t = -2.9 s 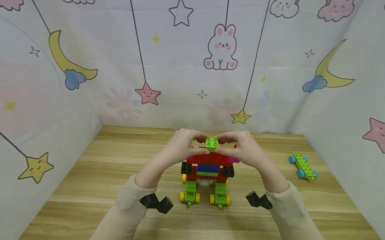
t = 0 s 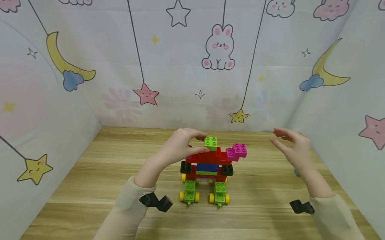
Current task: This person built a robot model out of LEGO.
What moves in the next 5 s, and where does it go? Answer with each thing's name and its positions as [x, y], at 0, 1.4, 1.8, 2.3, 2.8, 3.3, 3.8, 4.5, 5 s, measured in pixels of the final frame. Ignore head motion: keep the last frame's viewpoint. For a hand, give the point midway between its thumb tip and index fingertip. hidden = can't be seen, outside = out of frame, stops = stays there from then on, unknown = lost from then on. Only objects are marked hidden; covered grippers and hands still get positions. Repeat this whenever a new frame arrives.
green car base with blue wheels: [300, 167] [301, 164] [301, 164] [302, 164] [300, 161] [289, 142] [264, 122] [226, 120] [213, 130]
left hand: [205, 143] [205, 144] [205, 144] [205, 144] [205, 144] [205, 144] [205, 143] [198, 120] [201, 124]
right hand: [267, 134] [296, 158] [296, 160] [296, 161] [295, 158] [283, 140] [259, 121] [223, 120] [210, 130]

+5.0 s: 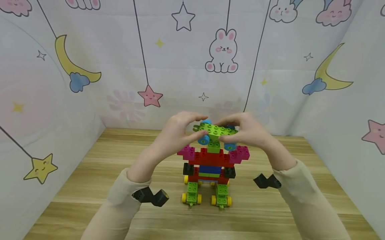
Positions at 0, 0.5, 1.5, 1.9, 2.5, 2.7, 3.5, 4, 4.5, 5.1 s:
green car base with blue wheels: [217, 132] [214, 138] [215, 139] stops
left hand: [205, 126] [206, 134] [207, 137] stops
right hand: [213, 132] [209, 137] stops

